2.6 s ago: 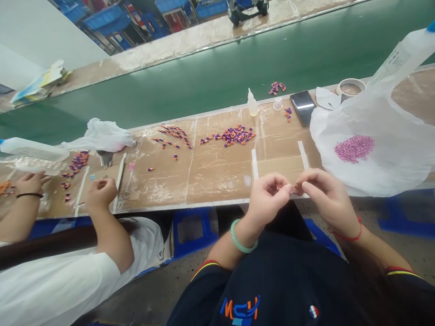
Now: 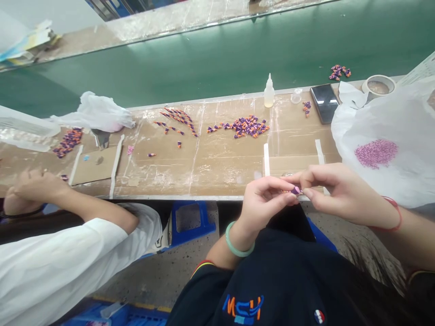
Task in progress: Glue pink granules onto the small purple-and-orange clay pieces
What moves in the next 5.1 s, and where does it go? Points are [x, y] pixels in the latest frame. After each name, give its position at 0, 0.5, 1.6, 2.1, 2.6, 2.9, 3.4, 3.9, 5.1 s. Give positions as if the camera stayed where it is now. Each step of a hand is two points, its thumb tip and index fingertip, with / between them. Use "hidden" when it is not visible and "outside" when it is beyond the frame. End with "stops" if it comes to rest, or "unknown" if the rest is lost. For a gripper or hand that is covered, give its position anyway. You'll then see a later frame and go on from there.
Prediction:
purple-and-orange clay piece: [295, 190] [295, 189] [274, 183] [232, 182] stops
purple-and-orange clay piece: hidden hidden hidden hidden hidden [230, 146] [242, 167] [255, 179] hidden
left hand: [299, 198]/[294, 192] [298, 197]/[294, 191] [277, 185]/[273, 184] [224, 145]/[225, 145] [231, 144]/[235, 143] [228, 150]/[230, 149] [244, 168]/[243, 168] [252, 182]/[254, 182] [326, 192]/[326, 198]
right hand: [306, 193]/[314, 201] [303, 194]/[313, 201] [309, 178]/[306, 177] unknown

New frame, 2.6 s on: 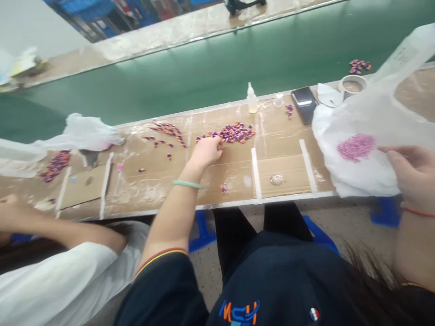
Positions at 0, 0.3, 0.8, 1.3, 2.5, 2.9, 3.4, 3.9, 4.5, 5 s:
purple-and-orange clay piece: hidden [219, 153] [229, 174] [241, 184] hidden hidden hidden [293, 192] [263, 198] [266, 195]
pink granule: hidden hidden hidden hidden [315, 190] [310, 189] [304, 188] [295, 190] hidden hidden
left hand: [221, 152]/[224, 150] [218, 157]/[220, 156] [232, 174]/[231, 174] [239, 187]/[241, 187] [309, 190]/[310, 196] [303, 193]/[304, 200] [300, 187]/[298, 194] [292, 190]/[289, 195] [267, 197]/[263, 199] [270, 199]/[266, 196]

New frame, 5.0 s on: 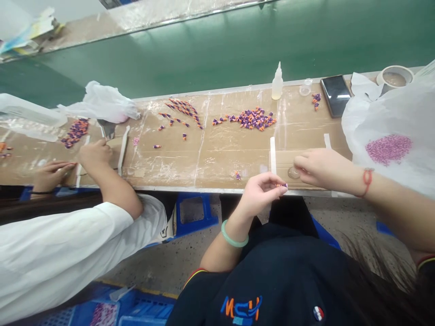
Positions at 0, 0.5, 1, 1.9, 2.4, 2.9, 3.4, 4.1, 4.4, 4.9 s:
purple-and-orange clay piece: [285, 186] [301, 188] [305, 186] [301, 182] [295, 176] [244, 163] stops
purple-and-orange clay piece: hidden hidden hidden hidden hidden hidden hidden [254, 138] [261, 149] [290, 167]
left hand: [290, 190]/[284, 187] [304, 193]/[297, 189] [309, 192]/[301, 189] [308, 184]/[296, 185] [298, 177]/[290, 177] [254, 144]/[253, 144] [257, 136]/[257, 139] [258, 146]/[254, 146] [262, 149]/[257, 147] [294, 163]/[285, 166]
right hand: [298, 170]/[305, 175] [309, 185]/[312, 194] [312, 188]/[315, 198] [306, 184]/[302, 193] [330, 168]/[318, 163] [387, 162]/[380, 158] [403, 159]/[400, 158] [387, 163]/[390, 164] [396, 160]/[399, 160] [387, 156]/[393, 154]

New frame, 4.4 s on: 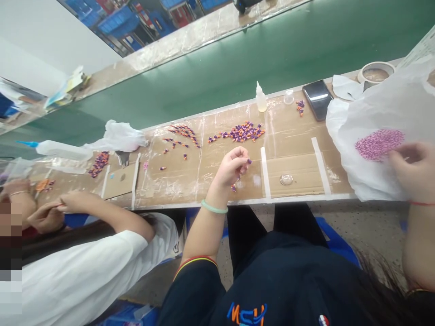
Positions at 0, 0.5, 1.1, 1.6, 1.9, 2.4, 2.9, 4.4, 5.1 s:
purple-and-orange clay piece: [248, 162] [271, 177] [276, 182] [276, 184] [284, 186] [334, 196] hidden [275, 190] [279, 189]
pink granule: hidden hidden hidden hidden [385, 168] [344, 189] [336, 190] hidden [280, 189]
left hand: [249, 162]/[245, 160] [276, 173]/[270, 176] [281, 178]/[275, 182] [282, 179]/[274, 183] [290, 182]/[282, 187] [353, 190]/[336, 196] [336, 192]/[329, 198] [276, 194]/[272, 192] [275, 196]/[273, 190]
right hand: [391, 155]/[394, 154] [379, 152]/[385, 149] [384, 150]/[387, 150] [384, 150]/[390, 152] [393, 153]/[389, 160] [349, 187]/[342, 194] [345, 188]/[340, 192] [287, 178]/[295, 180] [286, 185]/[287, 193]

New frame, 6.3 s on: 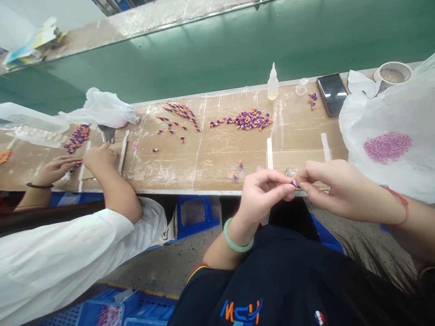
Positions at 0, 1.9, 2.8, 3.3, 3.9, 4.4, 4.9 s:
purple-and-orange clay piece: [294, 183] [245, 164] stops
purple-and-orange clay piece: hidden hidden [264, 171] [270, 179] [274, 184] stops
left hand: [299, 188]/[290, 185] [234, 138]/[238, 136] [266, 173]/[265, 170] [272, 182]/[269, 179] [276, 185]/[272, 185] stops
right hand: [302, 184]/[304, 192] [403, 156]/[400, 153] [382, 153]/[381, 155] [381, 151]/[380, 154] [394, 149]/[396, 149] [395, 147]/[402, 145] [399, 152]/[407, 148]

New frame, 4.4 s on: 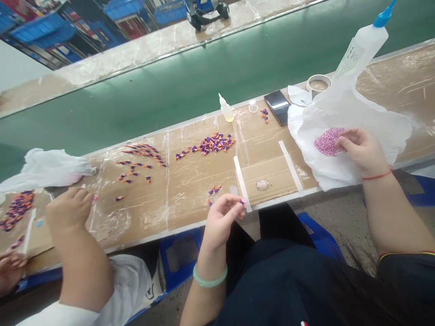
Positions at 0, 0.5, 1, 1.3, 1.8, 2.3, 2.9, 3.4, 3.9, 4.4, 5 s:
purple-and-orange clay piece: [242, 202] [244, 203] [260, 200] [269, 196] [286, 189] [285, 195] [250, 196] [246, 199] [243, 198] [249, 204] [249, 204]
pink granule: hidden hidden [313, 166] [294, 181] [288, 181] [286, 190] hidden hidden [253, 188] [255, 203] [254, 204]
left hand: [244, 204]/[243, 203] [243, 204]/[244, 203] [259, 200]/[260, 201] [296, 189]/[296, 192] [288, 186]/[286, 193] [285, 193]/[282, 198] [253, 198]/[251, 196] [249, 202]/[248, 199] [244, 202]/[244, 198] [251, 212]/[249, 206] [251, 209]/[248, 206]
right hand: [337, 139]/[341, 137] [335, 146]/[341, 140] [322, 162]/[324, 162] [298, 181]/[304, 184] [292, 179]/[288, 181] [287, 189]/[290, 196] [273, 184]/[280, 187] [260, 183]/[269, 184] [254, 187]/[264, 190] [260, 200]/[265, 207] [257, 202]/[262, 211]

